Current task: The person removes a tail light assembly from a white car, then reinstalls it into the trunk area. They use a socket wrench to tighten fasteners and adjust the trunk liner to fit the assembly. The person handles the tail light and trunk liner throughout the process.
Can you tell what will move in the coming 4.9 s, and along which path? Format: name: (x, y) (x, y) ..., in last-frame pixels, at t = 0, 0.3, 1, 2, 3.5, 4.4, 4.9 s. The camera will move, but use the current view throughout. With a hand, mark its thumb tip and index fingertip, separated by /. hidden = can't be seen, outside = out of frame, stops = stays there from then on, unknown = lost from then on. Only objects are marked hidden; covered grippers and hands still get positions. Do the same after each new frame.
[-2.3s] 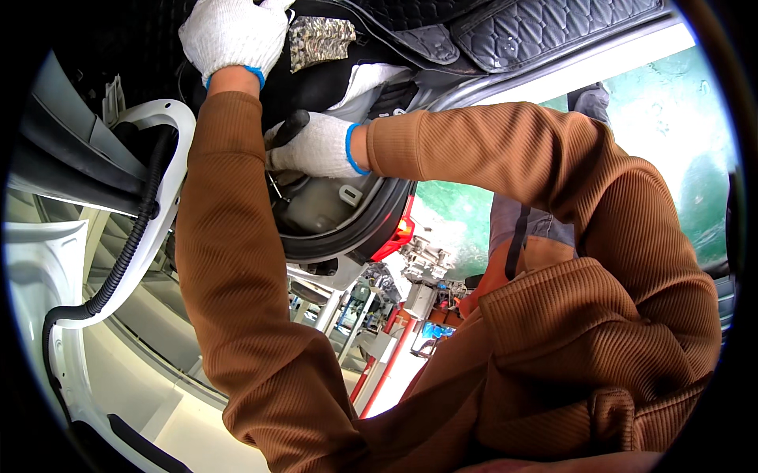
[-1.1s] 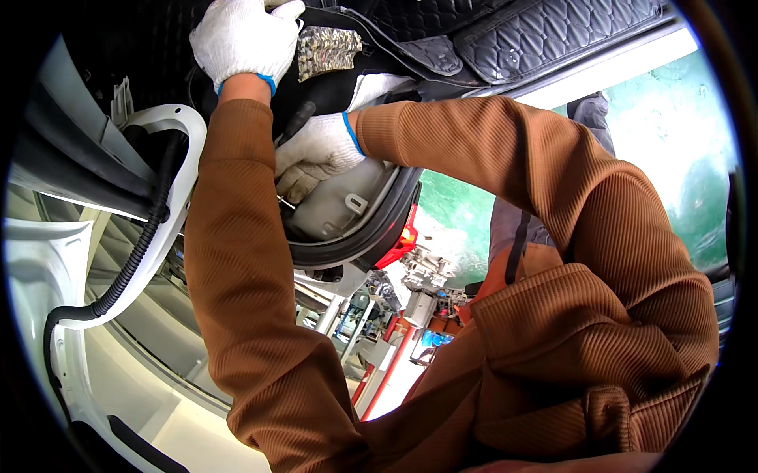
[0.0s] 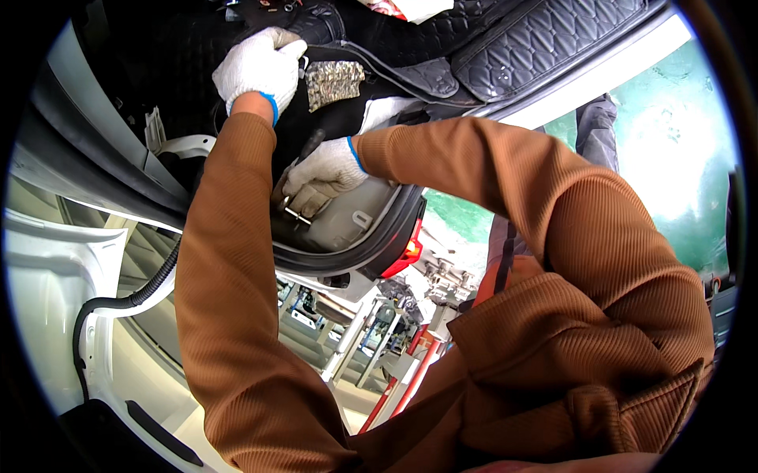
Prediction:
black-handled socket wrench: (298, 160) (296, 166) (290, 180) (280, 185) (305, 200) hidden hidden
right hand: (285, 194)/(281, 203) (275, 217)/(281, 206) (285, 207)/(288, 208) (277, 204)/(288, 205) (314, 196)/(307, 190) (308, 205)/(309, 199) (306, 203)/(304, 197)

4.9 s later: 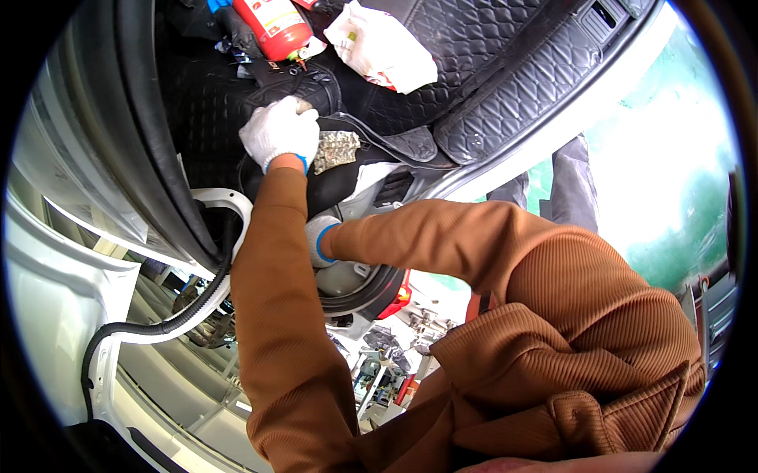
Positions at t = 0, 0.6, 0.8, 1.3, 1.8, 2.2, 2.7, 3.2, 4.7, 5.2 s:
black-handled socket wrench: hidden (493, 33) (487, 7) (494, 16) (501, 25) stops
black quilted trunk side liner: (317, 156) (330, 149) (331, 158) (323, 186) (353, 158) (352, 153) (347, 156) (349, 156) (320, 213) (320, 213)
left hand: (309, 117)/(302, 113) (331, 149)/(328, 141) (337, 160)/(332, 149) (351, 214)/(344, 200) (340, 173)/(333, 167) (336, 173)/(331, 168) (335, 174)/(331, 168) (341, 180)/(336, 171) (389, 209)/(375, 219) (382, 193)/(373, 202)
right hand: (306, 255)/(303, 250) (477, 52)/(476, 55) (483, 18)/(484, 18) outside (385, 206)/(390, 205) (384, 210)/(387, 211) (384, 215)/(386, 215) (385, 208)/(386, 211) (384, 211)/(372, 213) (393, 203)/(373, 195)

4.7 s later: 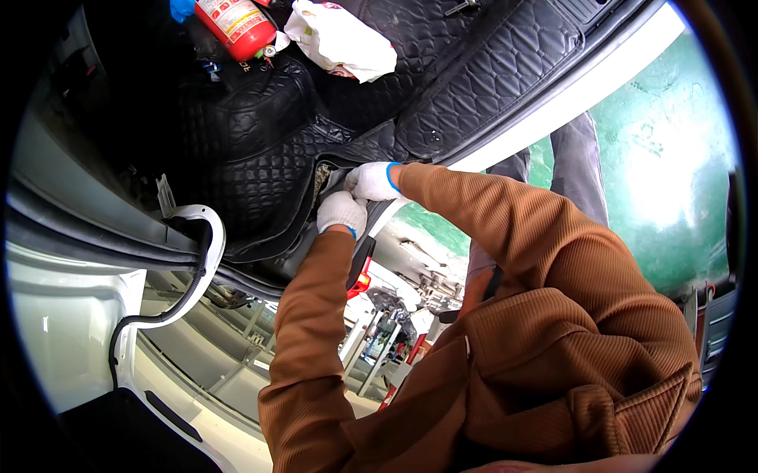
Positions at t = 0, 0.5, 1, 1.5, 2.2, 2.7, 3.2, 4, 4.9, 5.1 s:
black quilted trunk side liner: (290, 201) (290, 201) (272, 178) (309, 178) (316, 182) (312, 181) (312, 181) (323, 150) (304, 121) (303, 129)
left hand: (361, 194)/(350, 201) (353, 180)/(347, 186) (330, 201)/(315, 163) (328, 170)/(317, 137) (347, 218)/(333, 189) (422, 239)/(411, 215) (449, 209)/(457, 196) (449, 181)/(452, 164) (347, 151)/(340, 150) (355, 143)/(343, 143)
right hand: (354, 197)/(346, 197) (361, 191)/(344, 181) (346, 171)/(345, 159) (340, 159)/(346, 152) (354, 153)/(352, 144) (424, 174)/(426, 160) (463, 215)/(455, 197) (364, 151)/(365, 151) (358, 98)/(340, 118) (357, 101)/(341, 123)

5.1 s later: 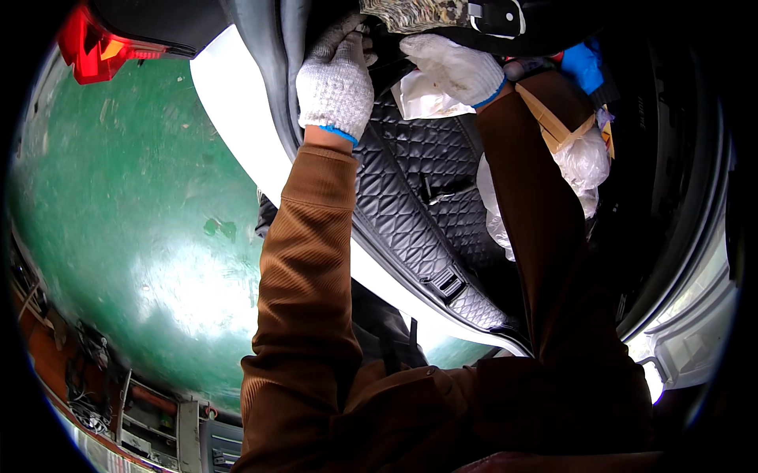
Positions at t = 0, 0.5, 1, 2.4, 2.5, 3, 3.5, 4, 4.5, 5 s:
black quilted trunk side liner: (450, 26) (448, 27) (449, 25) (381, 63) (377, 64) (376, 63) (381, 61) (382, 50) (429, 16) outside
left hand: (359, 44)/(363, 23) (365, 36)/(365, 22) (364, 31)/(365, 25) (372, 4)/(375, 19) (367, 8)/(369, 14) (367, 12)/(372, 15) outside/(374, 2) (364, 21)/(364, 18) (369, 50)/(359, 29) (205, 198)/(207, 174)
right hand: (423, 95)/(398, 48) (417, 96)/(396, 44) (411, 85)/(395, 40) (409, 31)/(413, 29) (408, 27)/(414, 27) (407, 33)/(417, 30) (409, 35)/(416, 38) (404, 35)/(407, 35) (393, 46)/(383, 30) (344, 49)/(344, 29)

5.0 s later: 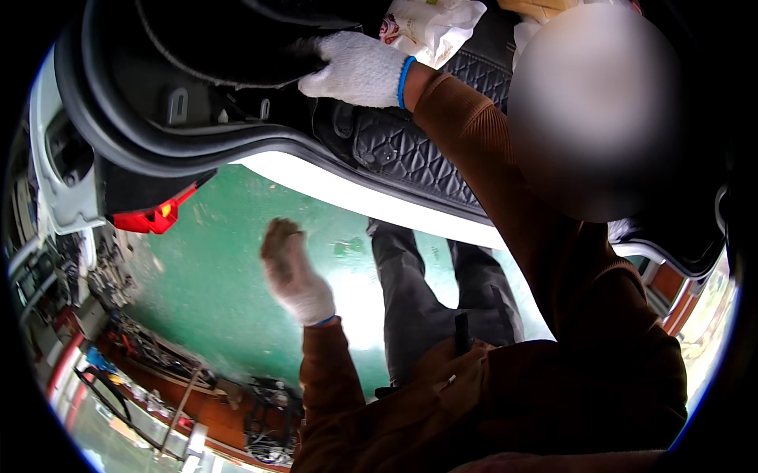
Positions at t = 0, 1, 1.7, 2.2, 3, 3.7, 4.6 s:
black quilted trunk side liner: (243, 41) (196, 25) (213, 19) (224, 27) (236, 43) (264, 49) (261, 44)
right hand: (316, 81)/(309, 64) (285, 97)/(276, 58) (286, 98)/(281, 57) (286, 100)/(279, 64) (321, 137)/(340, 78) (365, 160)/(352, 111) (367, 157)/(360, 137)

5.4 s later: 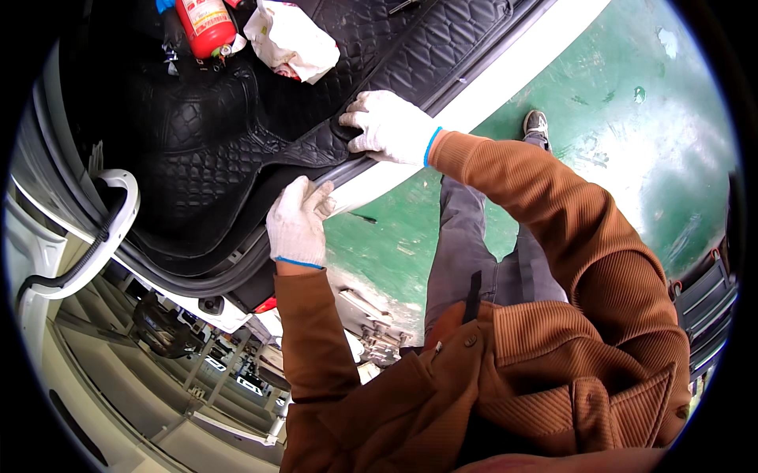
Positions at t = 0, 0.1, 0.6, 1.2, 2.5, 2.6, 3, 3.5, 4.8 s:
black quilted trunk side liner: (231, 201) (231, 201) (227, 182) (231, 207) (231, 207) (231, 207) (231, 207) (229, 220) (232, 220)
left hand: (299, 177)/(311, 181) (292, 177)/(303, 182) (282, 132)/(283, 145) (281, 126)/(282, 136) (331, 178)/(312, 175) (344, 183)/(313, 179) (355, 195)/(329, 173) (342, 240)/(321, 217) (226, 259)/(225, 238)
right hand: (370, 150)/(355, 144) (369, 148)/(355, 143) (354, 134)/(331, 118) (366, 138)/(340, 110) (380, 146)/(354, 139) (393, 155)/(374, 144) (392, 164)/(380, 152) (303, 188)/(285, 168) (318, 188)/(286, 175)

